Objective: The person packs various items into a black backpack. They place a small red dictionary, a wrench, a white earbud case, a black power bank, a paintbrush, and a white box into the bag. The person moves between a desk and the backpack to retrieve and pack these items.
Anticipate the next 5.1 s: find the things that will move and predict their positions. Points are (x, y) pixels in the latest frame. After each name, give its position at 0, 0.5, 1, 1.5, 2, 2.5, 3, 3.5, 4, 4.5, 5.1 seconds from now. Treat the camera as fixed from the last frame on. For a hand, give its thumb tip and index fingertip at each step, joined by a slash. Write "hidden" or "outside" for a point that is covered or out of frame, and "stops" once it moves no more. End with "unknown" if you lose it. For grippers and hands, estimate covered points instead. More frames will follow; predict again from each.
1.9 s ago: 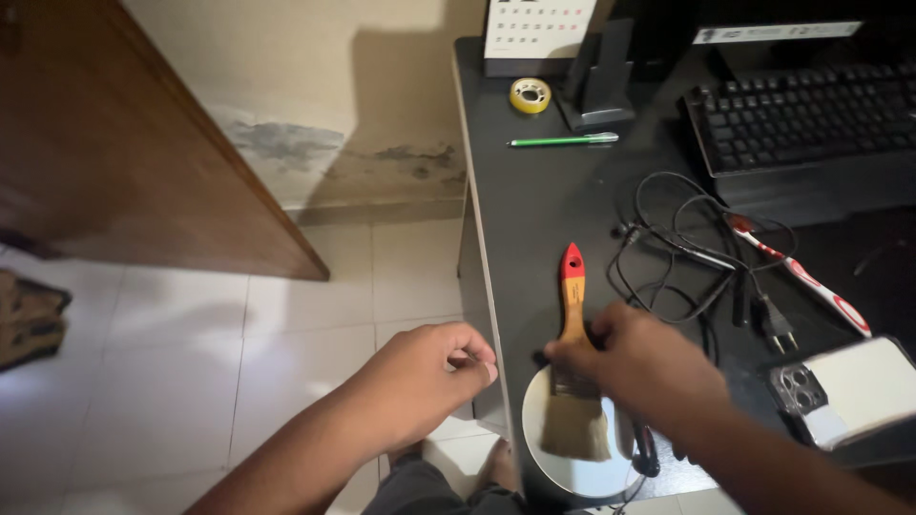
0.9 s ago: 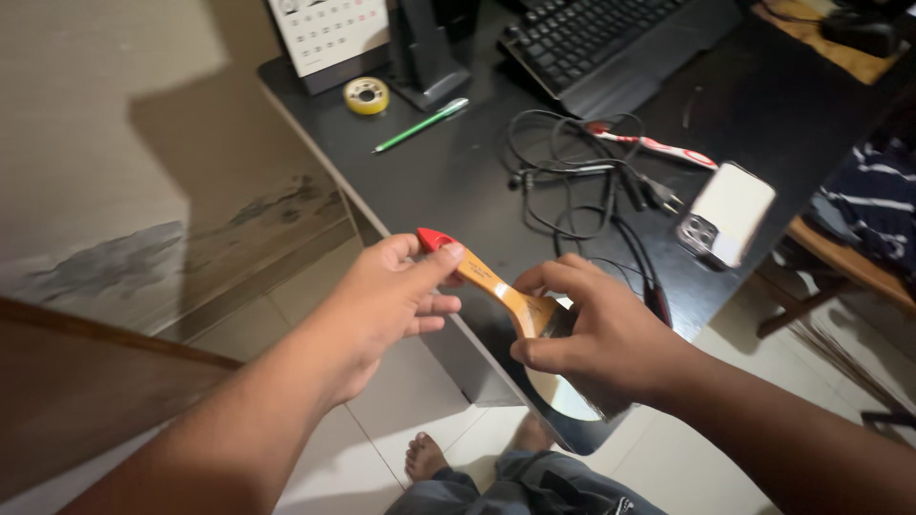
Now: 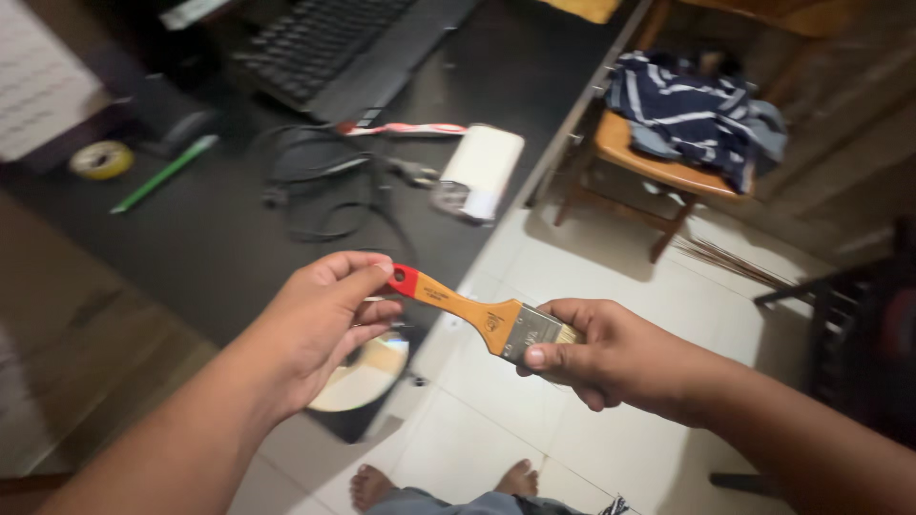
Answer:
paintbrush with red-tipped wooden handle: (491, 319) (731, 227) (784, 152) (802, 95) (858, 86) outside outside outside outside outside outside
left hand: (384, 267)/(391, 272) (620, 181)/(611, 199) (697, 115)/(688, 134) (728, 70)/(710, 92) (811, 66)/(787, 89) (905, 69)/(874, 86) outside outside outside outside outside
right hand: (522, 356)/(516, 357) (737, 246)/(720, 278) (789, 183)/(781, 218) (837, 129)/(810, 156) (890, 125)/(871, 153) outside outside outside outside outside outside

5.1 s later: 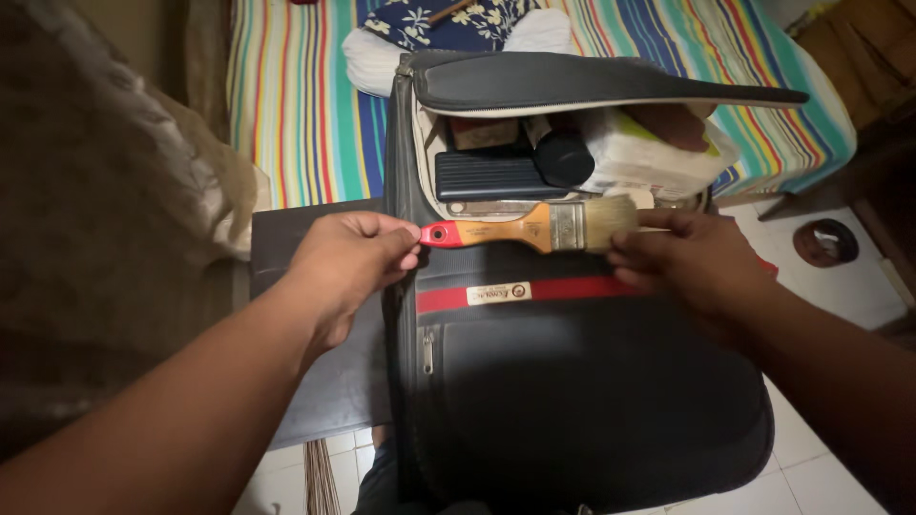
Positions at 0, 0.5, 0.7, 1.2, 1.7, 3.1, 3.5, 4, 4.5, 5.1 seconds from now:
paintbrush with red-tipped wooden handle: (531, 227) (507, 208) (510, 210) (524, 225) (556, 205) (556, 205) (556, 205) hidden hidden hidden
left hand: (414, 232)/(421, 239) (406, 213)/(412, 216) (413, 216)/(413, 216) (429, 235)/(425, 235) (438, 237)/(437, 214) (755, 390)/(722, 409) outside outside outside outside
right hand: (627, 239)/(627, 226) (599, 225)/(607, 226) (603, 213)/(612, 219) (598, 225)/(624, 237) (631, 246)/(664, 235) outside outside outside outside outside

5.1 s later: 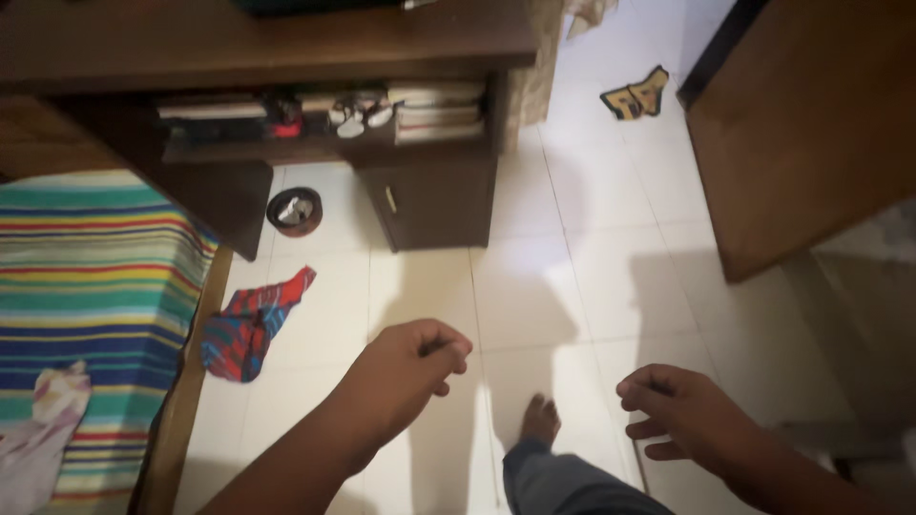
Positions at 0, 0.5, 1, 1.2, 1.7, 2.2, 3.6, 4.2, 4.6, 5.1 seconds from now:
small white box with blue circle logo: hidden hidden outside outside outside outside (477, 43) (484, 37) (468, 49) (401, 26)
left hand: (463, 351)/(468, 360) (552, 201)/(548, 217) (549, 81)/(544, 98) (539, 61)/(538, 81) (513, 101)/(513, 112) (496, 113)/(495, 126) (456, 129)/(435, 154) (444, 94)/(402, 108) (390, 128)/(388, 139) (329, 133)/(279, 164)
right hand: (619, 381)/(625, 396) (669, 195)/(666, 216) (619, 134)/(625, 154) (606, 99)/(610, 120) (567, 39)/(570, 54) outside (472, 75)/(444, 83) (421, 77)/(399, 86) (406, 115)/(382, 130) (339, 124)/(333, 153)

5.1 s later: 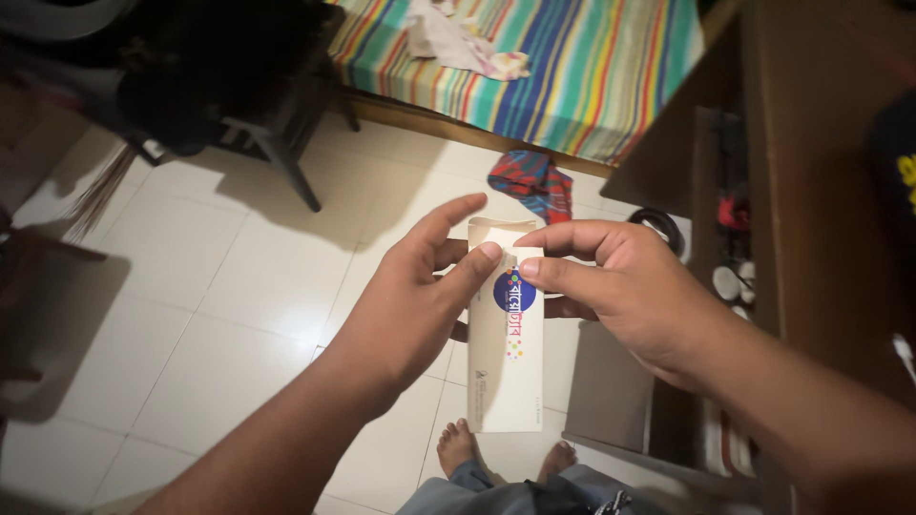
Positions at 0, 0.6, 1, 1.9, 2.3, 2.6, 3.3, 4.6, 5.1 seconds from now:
small white box with blue circle logo: (505, 329) (308, 254) (138, 311) outside outside outside outside outside outside
left hand: (497, 246)/(488, 198) (343, 233)/(345, 217) (243, 281)/(261, 274) (66, 274)/(96, 276) outside outside outside outside outside
right hand: (528, 264)/(508, 257) (388, 248)/(375, 249) (293, 272)/(302, 253) (99, 266)/(128, 269) outside outside outside outside outside

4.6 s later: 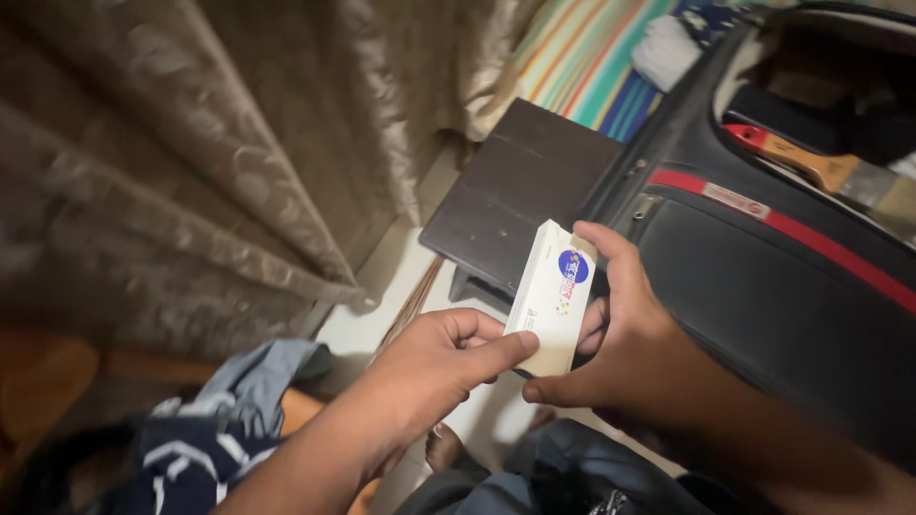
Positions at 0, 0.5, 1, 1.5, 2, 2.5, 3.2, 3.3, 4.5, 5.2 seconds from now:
small white box with blue circle logo: (552, 300) (665, 269) (900, 343) outside outside outside outside outside outside hidden
left hand: (527, 343)/(513, 366) (616, 280)/(602, 310) (800, 332)/(776, 363) (830, 339)/(795, 361) (829, 328)/(796, 354) (806, 331)/(771, 351) (841, 360)/(800, 362) (843, 358)/(799, 360) outside outside
right hand: (527, 395)/(581, 230) (697, 269)/(681, 236) (891, 309)/(856, 292) outside outside outside outside/(905, 508) outside/(911, 513) outside outside

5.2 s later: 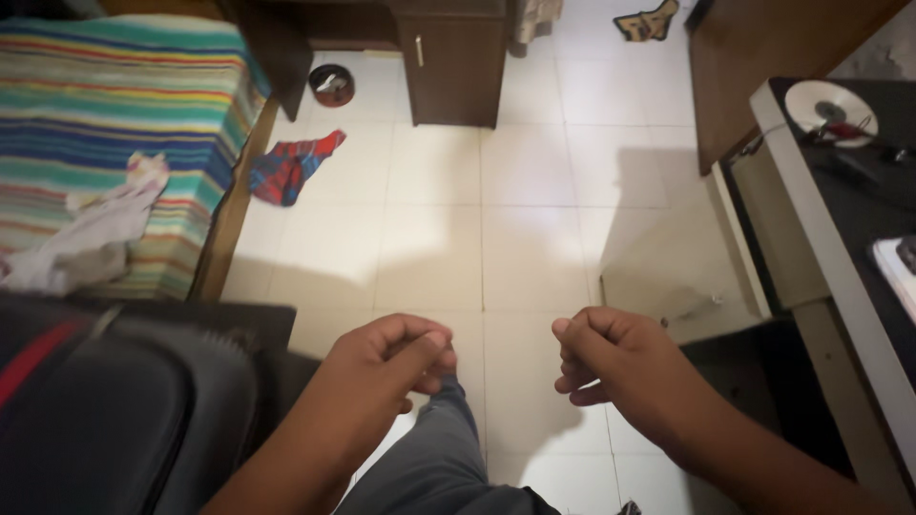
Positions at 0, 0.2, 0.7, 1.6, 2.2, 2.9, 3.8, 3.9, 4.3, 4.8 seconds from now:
left hand: (438, 335)/(446, 351) (476, 252)/(484, 264) (489, 88)/(488, 107) outside outside outside outside outside outside outside
right hand: (553, 313)/(570, 363) (552, 250)/(564, 295) (539, 23)/(546, 58) outside outside outside outside outside outside outside

